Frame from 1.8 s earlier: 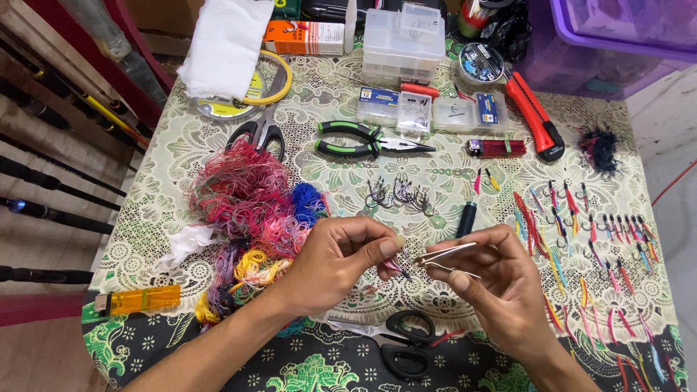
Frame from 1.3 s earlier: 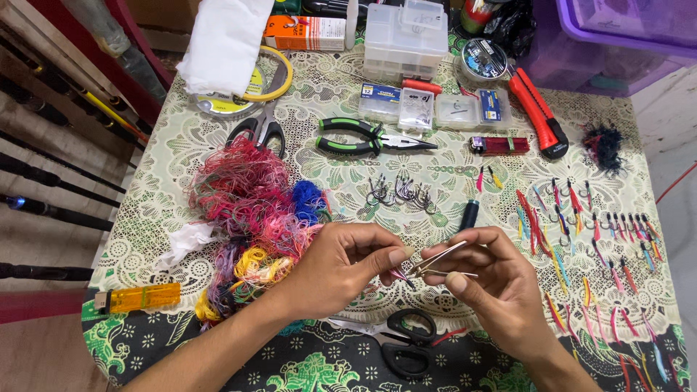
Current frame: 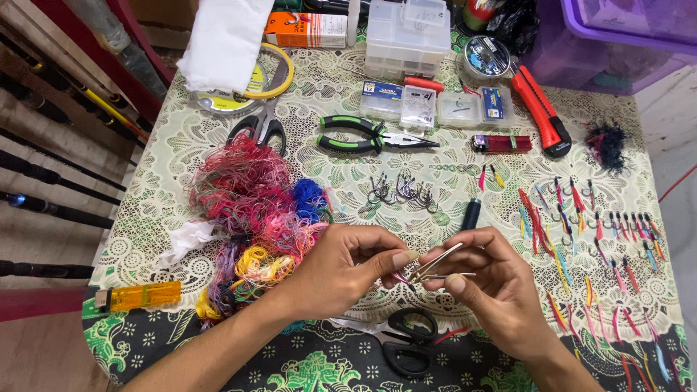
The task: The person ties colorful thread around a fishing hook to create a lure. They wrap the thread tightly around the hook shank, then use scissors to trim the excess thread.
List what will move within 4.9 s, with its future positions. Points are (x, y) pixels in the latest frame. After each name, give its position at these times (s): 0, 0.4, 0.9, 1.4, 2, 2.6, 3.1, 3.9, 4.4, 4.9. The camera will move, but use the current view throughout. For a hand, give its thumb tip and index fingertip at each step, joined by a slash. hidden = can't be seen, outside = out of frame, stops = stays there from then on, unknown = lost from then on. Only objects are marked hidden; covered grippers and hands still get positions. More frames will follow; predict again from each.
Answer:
fishing hook with pink thread: (403, 280) (402, 282) (401, 281) (396, 264) (406, 265) (414, 267) (425, 256) (433, 246) (447, 237) (433, 246)
silver nail clipper: (437, 267) (437, 269) (441, 268) hidden hidden hidden (442, 290) stops
left hand: (411, 258)/(411, 269) (412, 259)/(416, 268) (413, 259)/(414, 268) (403, 244)/(403, 250) (401, 240)/(400, 243) (413, 246)/(404, 256) (398, 237)/(397, 233) (417, 257)/(413, 253) (395, 243)/(399, 224) (430, 270)/(422, 245)
right hand: (447, 280)/(446, 248) (448, 280)/(447, 252) (451, 280)/(453, 255) (448, 262)/(453, 258) (428, 274)/(422, 262) (427, 275)/(422, 269) (441, 266)/(434, 261) (453, 258)/(445, 268) (466, 246)/(458, 263) (451, 263)/(446, 264)

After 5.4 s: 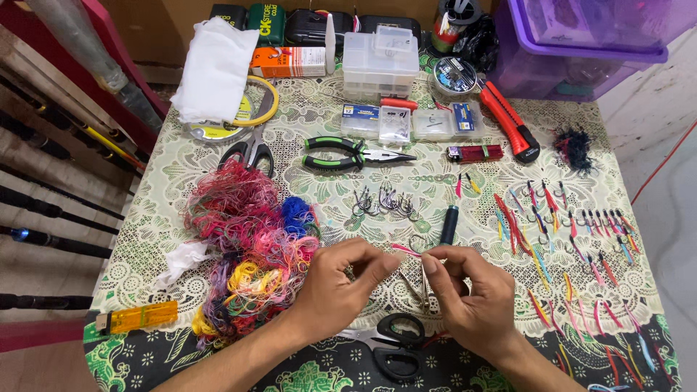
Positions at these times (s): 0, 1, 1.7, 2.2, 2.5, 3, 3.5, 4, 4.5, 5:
fishing hook with pink thread: (408, 249) (403, 259) (399, 256) (398, 262) (395, 264) (400, 259) (395, 255) (403, 260) (403, 257) (408, 261)
left hand: (396, 264)/(391, 274) (389, 260)/(388, 268) (401, 264)/(405, 256) (392, 253)/(392, 264) (387, 249)/(382, 267) (362, 229)/(364, 244) (403, 265)/(402, 267) (404, 275)/(406, 272) (402, 266)/(408, 263) (404, 272)/(401, 272)
right hand: (427, 263)/(427, 259) (416, 270)/(416, 262) (415, 270)/(415, 261) (408, 276)/(411, 268) (405, 279)/(406, 271) (414, 274)/(414, 269) (407, 275)/(404, 270) (416, 268)/(412, 250) (414, 268)/(410, 275) (426, 258)/(416, 254)

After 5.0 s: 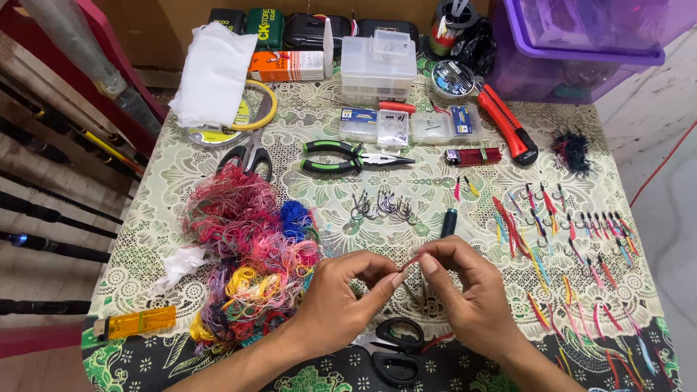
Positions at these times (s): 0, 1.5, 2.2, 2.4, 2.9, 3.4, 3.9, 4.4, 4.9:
right hand: (424, 262)/(414, 258) (423, 268)/(417, 265) (422, 266)/(417, 267) (432, 260)/(424, 254) (416, 268)/(404, 266) (412, 272)/(400, 265) (427, 260)/(413, 256) (417, 269)/(404, 259) (433, 261)/(417, 246)

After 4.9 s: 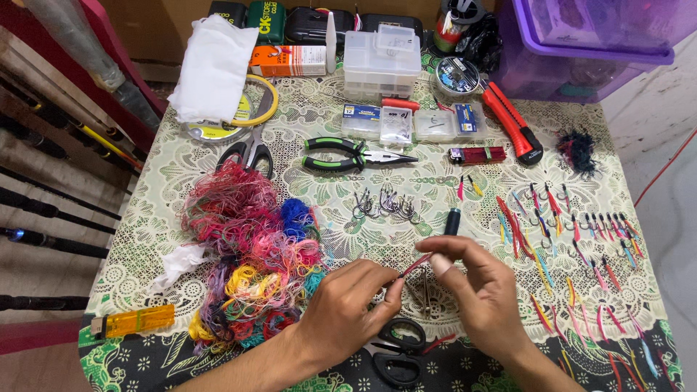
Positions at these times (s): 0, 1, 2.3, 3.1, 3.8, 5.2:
fishing hook with pink thread: (411, 267) (407, 271) (407, 270) (407, 272) (409, 270) (380, 230)
left hand: (399, 280)/(395, 280) (400, 282)/(398, 280) (398, 280)/(396, 278) (400, 283)/(396, 280) (400, 284)/(398, 280) (367, 248)/(365, 246)
right hand: (437, 262)/(421, 246) (418, 272)/(405, 263) (421, 270)/(407, 260) (425, 267)/(410, 260) (430, 259)/(417, 255) (400, 356)/(381, 334)

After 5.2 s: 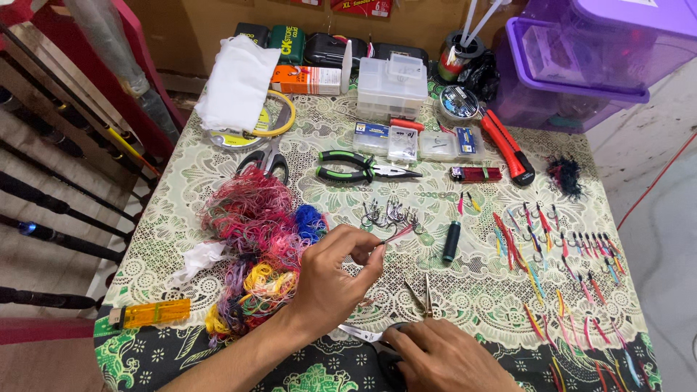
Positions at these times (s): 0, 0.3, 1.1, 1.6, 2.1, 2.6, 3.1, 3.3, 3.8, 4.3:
fishing hook with pink thread: (394, 234) (393, 233) (389, 230) (390, 240) (394, 247) (395, 254) stops
black-handled scissors: (382, 343) (394, 331) (439, 262) (416, 280) (410, 285) stops
left hand: (382, 249)/(379, 248) (378, 248)/(376, 244) (377, 248)/(376, 244) (382, 257)/(379, 253) (386, 268)/(380, 265) (390, 276)/(381, 273) stops
right hand: (403, 358)/(386, 335) (421, 359)/(401, 321) (427, 289)/(421, 243) (410, 304)/(398, 266) (402, 310)/(393, 272) (397, 313)/(391, 276) (401, 314)/(392, 277) (403, 315)/(394, 282) stops

